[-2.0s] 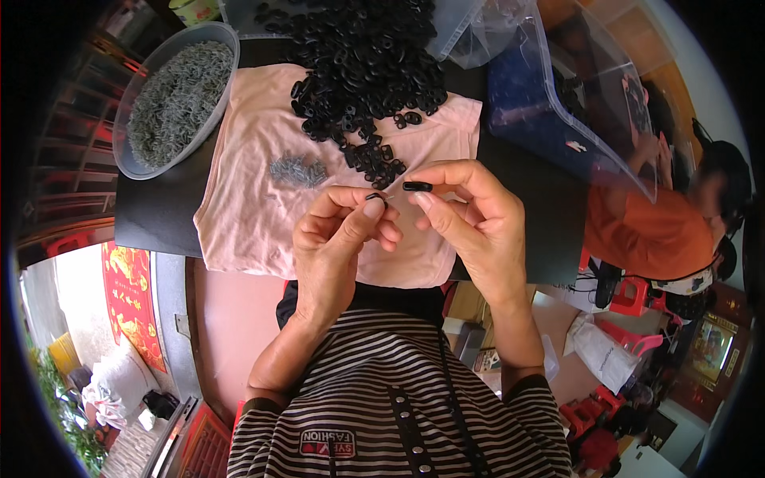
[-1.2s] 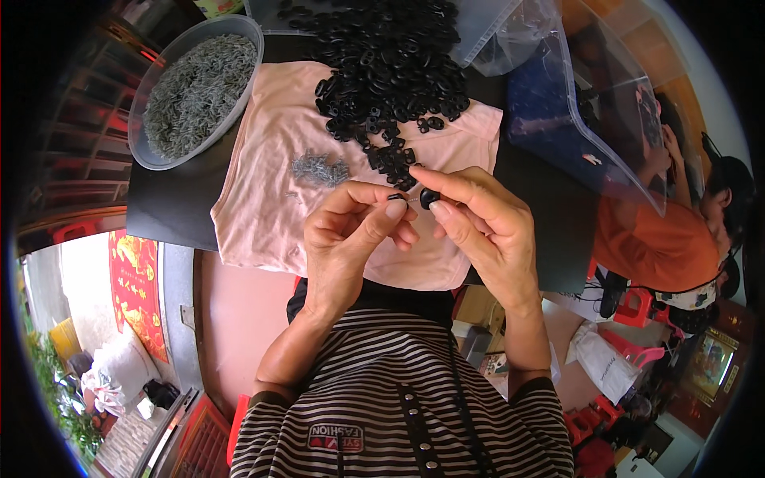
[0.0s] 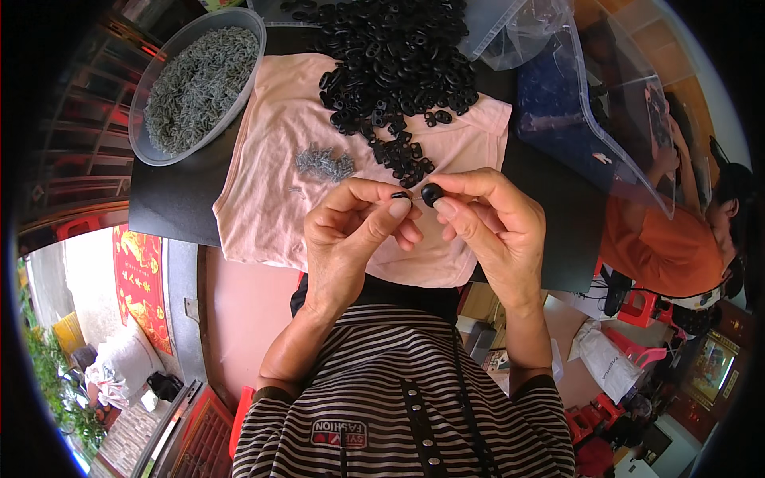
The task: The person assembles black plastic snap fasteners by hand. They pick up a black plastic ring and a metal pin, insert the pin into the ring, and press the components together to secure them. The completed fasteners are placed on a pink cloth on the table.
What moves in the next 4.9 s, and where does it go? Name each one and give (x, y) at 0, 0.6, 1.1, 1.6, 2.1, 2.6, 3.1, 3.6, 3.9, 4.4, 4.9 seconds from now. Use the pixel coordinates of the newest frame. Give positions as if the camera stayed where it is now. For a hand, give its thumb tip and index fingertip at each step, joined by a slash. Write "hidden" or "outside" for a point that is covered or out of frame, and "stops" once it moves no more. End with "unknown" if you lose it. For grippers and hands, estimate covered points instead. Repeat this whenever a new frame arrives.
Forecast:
small black plastic ring: (400, 196) (411, 197) (411, 199) (422, 195) (424, 197) (425, 197) (434, 199) (436, 221) (432, 229) (446, 199) hidden
black oval plastic piece: (432, 194) (427, 192) (421, 194) (430, 188) (431, 193) (430, 194) (436, 197) (438, 219) (434, 228) (448, 198) hidden
left hand: (398, 206)/(401, 198) (407, 206)/(414, 198) (402, 204)/(415, 196) (411, 206)/(422, 200) (412, 209)/(423, 201) (412, 209)/(422, 196) (408, 205)/(430, 204) (425, 240)/(423, 199) (421, 249)/(418, 217) (417, 208)/(413, 165) outside
right hand: (445, 207)/(441, 180) (440, 206)/(436, 181) (437, 203)/(433, 178) (444, 201)/(444, 175) (451, 206)/(450, 186) (455, 207)/(450, 185) (434, 218)/(451, 185) (443, 240)/(452, 201) (439, 251)/(447, 215) (452, 214)/(462, 187) (665, 154)/(671, 141)

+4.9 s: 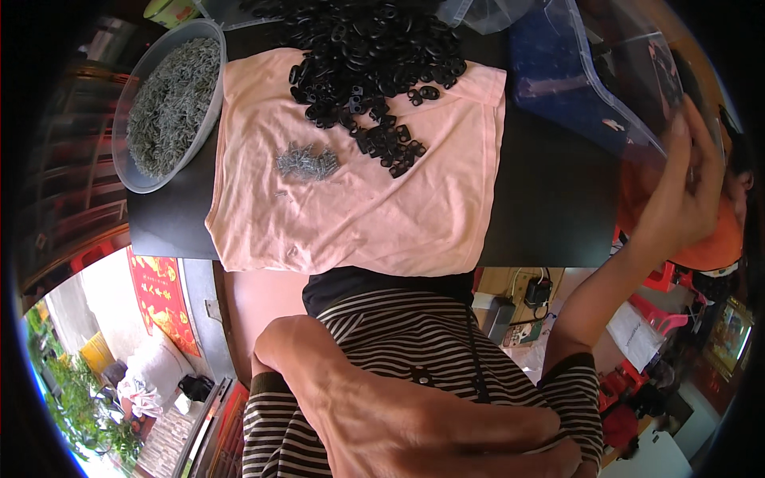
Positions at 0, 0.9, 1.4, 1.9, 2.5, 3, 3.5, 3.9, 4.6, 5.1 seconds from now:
small black plastic ring: (415, 97) (411, 118) (369, 246) (370, 273) (365, 216) (386, 213) (401, 203) (400, 208) (390, 221) (389, 210)
black oval plastic piece: (429, 92) (429, 92) (429, 92) (429, 92) (429, 92) (429, 92) (429, 92) (429, 92) (435, 96) (441, 123)
small metal pin: hidden hidden hidden (332, 180) (387, 203) (398, 213) (412, 205) (413, 209) (404, 222) (404, 210)
left hand: outside (322, 446)/(331, 454) (373, 258)/(375, 236) (372, 280)/(379, 262) (357, 221)/(373, 206) (375, 217)/(393, 204) (396, 209)/(408, 198) (391, 213)/(404, 201) (389, 221)/(398, 216) (385, 210)/(396, 205)
right hand: (683, 120)/(689, 106) (426, 123)/(429, 118) (399, 234)/(398, 234) (348, 185)/(354, 180) (403, 210)/(402, 196) (412, 219)/(414, 206) (427, 211)/(428, 199) (429, 213)/(426, 197) (453, 105)/(447, 90) (459, 126)/(448, 117)

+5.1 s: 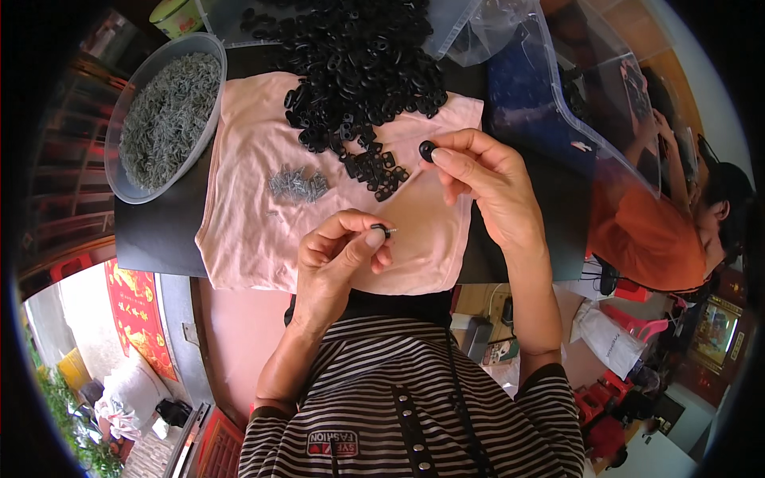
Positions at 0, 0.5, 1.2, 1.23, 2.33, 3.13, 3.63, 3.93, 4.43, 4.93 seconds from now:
small black plastic ring: (379, 231) (398, 209) (397, 225) (398, 225) (404, 221) (408, 208) (407, 208) (406, 210) (415, 209) (426, 214)
black oval plastic piece: (428, 151) (432, 203) (425, 227) (425, 227) (416, 224) (419, 207) (420, 206) (416, 210) (419, 207) (429, 211)
small metal pin: (392, 231) (411, 206) (410, 228) (410, 229) hidden hidden hidden hidden hidden hidden
left hand: (375, 231)/(384, 226) (389, 218)/(398, 205) (392, 235)/(401, 220) (394, 235)/(402, 219) (399, 233)/(406, 215) (406, 219)/(415, 203) (403, 220)/(412, 202) (402, 220)/(412, 202) (393, 212)/(413, 201) (408, 216)/(423, 208)
right hand: (443, 154)/(433, 145) (442, 214)/(439, 184) (436, 236)/(429, 199) (438, 237)/(431, 200) (435, 233)/(427, 209) (438, 212)/(431, 193) (437, 217)/(433, 191) (433, 220)/(428, 198) (429, 226)/(430, 194) (435, 236)/(441, 203)

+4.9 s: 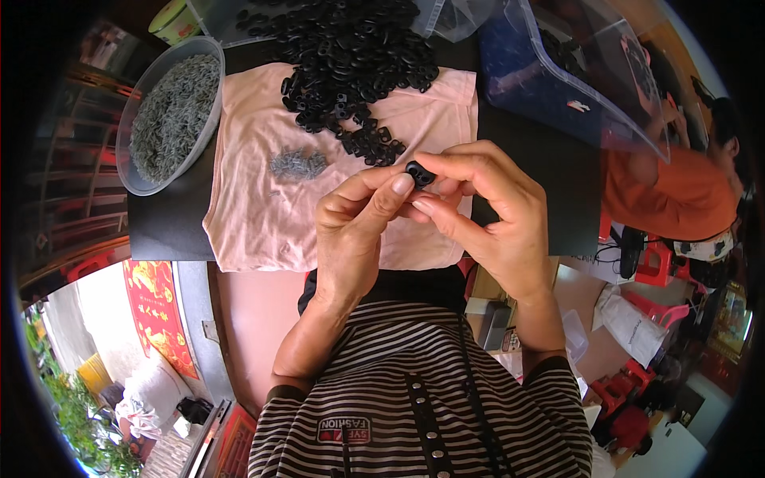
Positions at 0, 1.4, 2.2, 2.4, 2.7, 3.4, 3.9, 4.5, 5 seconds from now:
small black plastic ring: (417, 177) (397, 179) (402, 179) (395, 178) (393, 178) (392, 176) (396, 182) (409, 184) (413, 199)
black oval plastic piece: (420, 173) (420, 162) (405, 168) (409, 167) (412, 162) (399, 166) (400, 177) (411, 177) (414, 196)
left hand: (400, 180)/(416, 173) (387, 186)/(397, 174) (390, 188)/(401, 181) (386, 185)/(397, 178) (384, 184)/(394, 176) (384, 186)/(392, 172) (391, 191)/(400, 177) (394, 191)/(403, 169) (399, 213)/(401, 187)
right hand: (429, 199)/(430, 162) (439, 171)/(433, 146) (424, 178)/(418, 154) (428, 175)/(422, 152) (430, 171)/(424, 149) (419, 178)/(412, 155) (420, 186)/(413, 164) (414, 200)/(421, 164) (423, 213)/(421, 177)

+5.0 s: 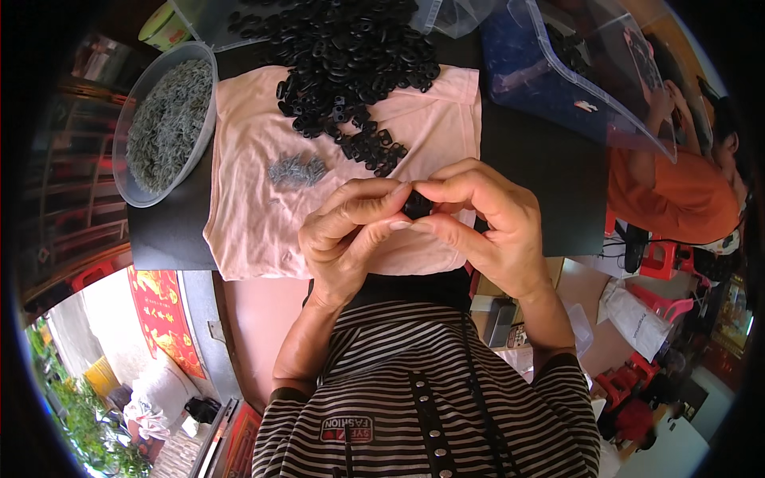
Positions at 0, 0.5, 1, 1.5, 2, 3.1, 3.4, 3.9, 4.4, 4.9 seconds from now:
small black plastic ring: hidden hidden hidden hidden hidden (353, 275) (304, 234) (343, 215) (363, 204) (364, 203)
small metal pin: hidden hidden hidden hidden hidden hidden (319, 225) (354, 204) (372, 204) (370, 202)
left hand: (402, 221)/(404, 195) (402, 207)/(404, 189) (380, 179)/(390, 157) (384, 154)/(387, 138) (399, 155)/(405, 140) (351, 284)/(348, 270) (301, 243)/(305, 231) (337, 223)/(343, 211) (352, 212)/(362, 199) (352, 211)/(362, 198)
right hand: (426, 222)/(424, 186) (425, 207)/(425, 181) (643, 77)/(648, 61) (423, 145)/(425, 136) (423, 152)/(421, 141) (294, 201)/(296, 195) (337, 218)/(338, 207) (376, 209)/(373, 200) (391, 202)/(388, 191) (387, 202)/(383, 190)

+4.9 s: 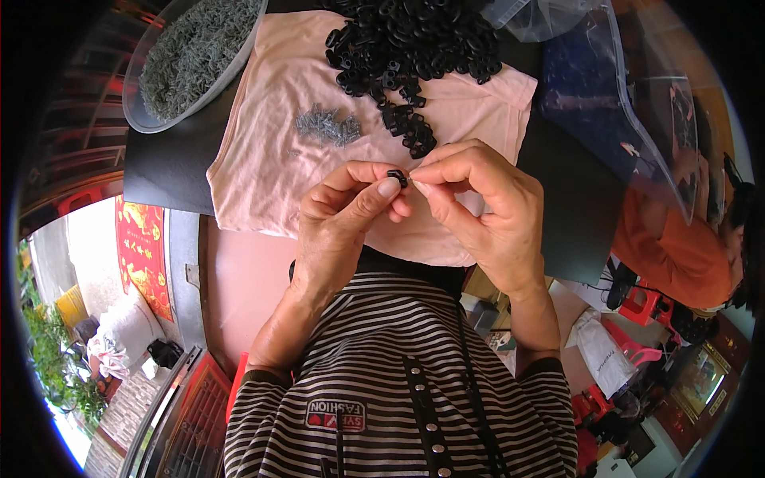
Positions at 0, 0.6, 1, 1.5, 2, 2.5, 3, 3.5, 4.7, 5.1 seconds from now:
small black plastic ring: (397, 178) (398, 171) (401, 177) (417, 177) (417, 181) (418, 149) (429, 158) (437, 164) (448, 190) (447, 187)
small metal pin: (409, 179) (410, 177) (412, 180) (431, 179) (431, 183) (434, 149) hidden hidden hidden hidden
black oval plastic piece: hidden hidden hidden hidden (429, 78) (458, 128) (459, 155) (454, 162) (455, 187) (452, 186)
left hand: (383, 183)/(395, 173) (386, 176)/(399, 168) (395, 186)/(401, 175) (412, 186)/(413, 174) (415, 188)/(416, 177) (415, 162)/(415, 153) (427, 172)/(426, 158) (428, 177)/(437, 162) (436, 191)/(442, 190) (438, 189)/(442, 191)
right hand: (426, 184)/(428, 171) (430, 182)/(430, 160) (427, 183)/(429, 169) (452, 96)/(450, 80) (439, 88)/(438, 71) (480, 134)/(460, 116) (469, 175)/(468, 142) (469, 182)/(467, 148) (454, 210)/(465, 170) (451, 206)/(463, 174)

